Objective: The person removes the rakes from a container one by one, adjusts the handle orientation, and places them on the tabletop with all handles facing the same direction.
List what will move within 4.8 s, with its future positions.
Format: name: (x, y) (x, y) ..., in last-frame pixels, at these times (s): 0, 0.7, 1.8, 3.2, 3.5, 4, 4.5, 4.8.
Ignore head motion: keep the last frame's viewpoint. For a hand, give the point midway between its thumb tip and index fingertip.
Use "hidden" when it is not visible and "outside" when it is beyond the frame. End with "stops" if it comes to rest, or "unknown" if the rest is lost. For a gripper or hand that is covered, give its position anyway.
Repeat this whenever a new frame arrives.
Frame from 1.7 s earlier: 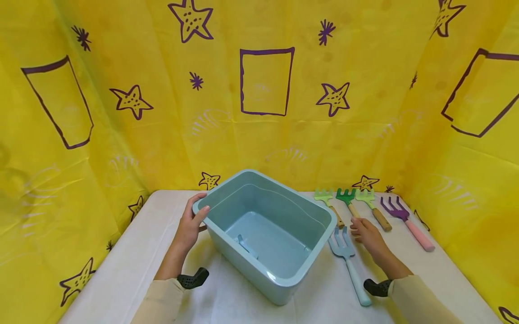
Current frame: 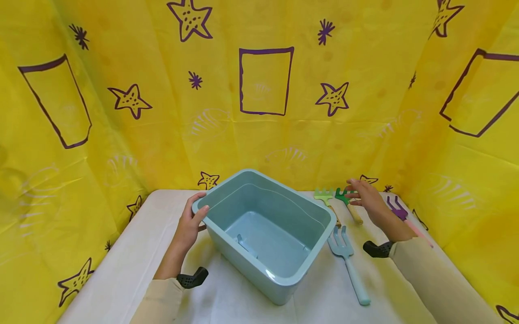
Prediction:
light blue hand rake: (244, 243) (244, 243) (244, 243) (244, 243) (244, 243) (252, 246) (257, 245) (256, 245)
right hand: (348, 182) (314, 152) (244, 189) (246, 261) (246, 264) (247, 255) (251, 247) (253, 249)

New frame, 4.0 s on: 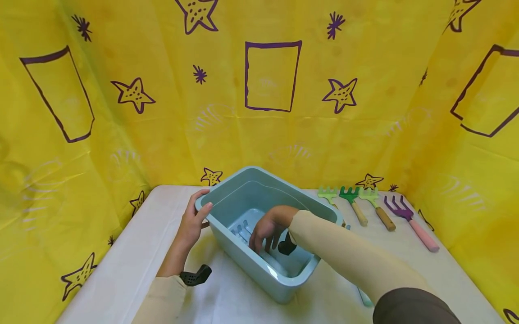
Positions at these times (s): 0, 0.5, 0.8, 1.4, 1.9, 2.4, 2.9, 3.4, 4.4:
light blue hand rake: (255, 245) (260, 244) (260, 243) (263, 224) (262, 218) (262, 205) (275, 188) (305, 175) (348, 200)
right hand: (251, 253) (255, 246) (256, 247) (259, 231) (262, 218) (262, 206) (274, 192) (305, 181) (349, 206)

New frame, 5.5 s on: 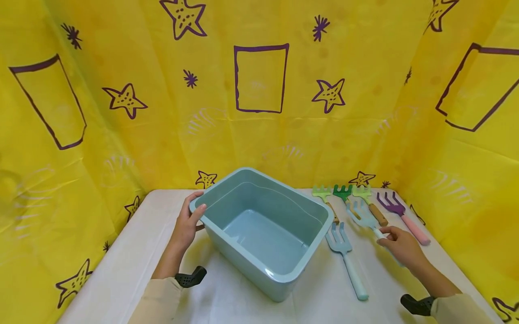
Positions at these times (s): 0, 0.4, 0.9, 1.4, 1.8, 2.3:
light blue hand rake: (377, 232) (387, 242) (399, 256) (409, 258) (413, 257) hidden
right hand: (379, 239) (390, 248) (403, 262) (413, 265) (418, 264) unknown

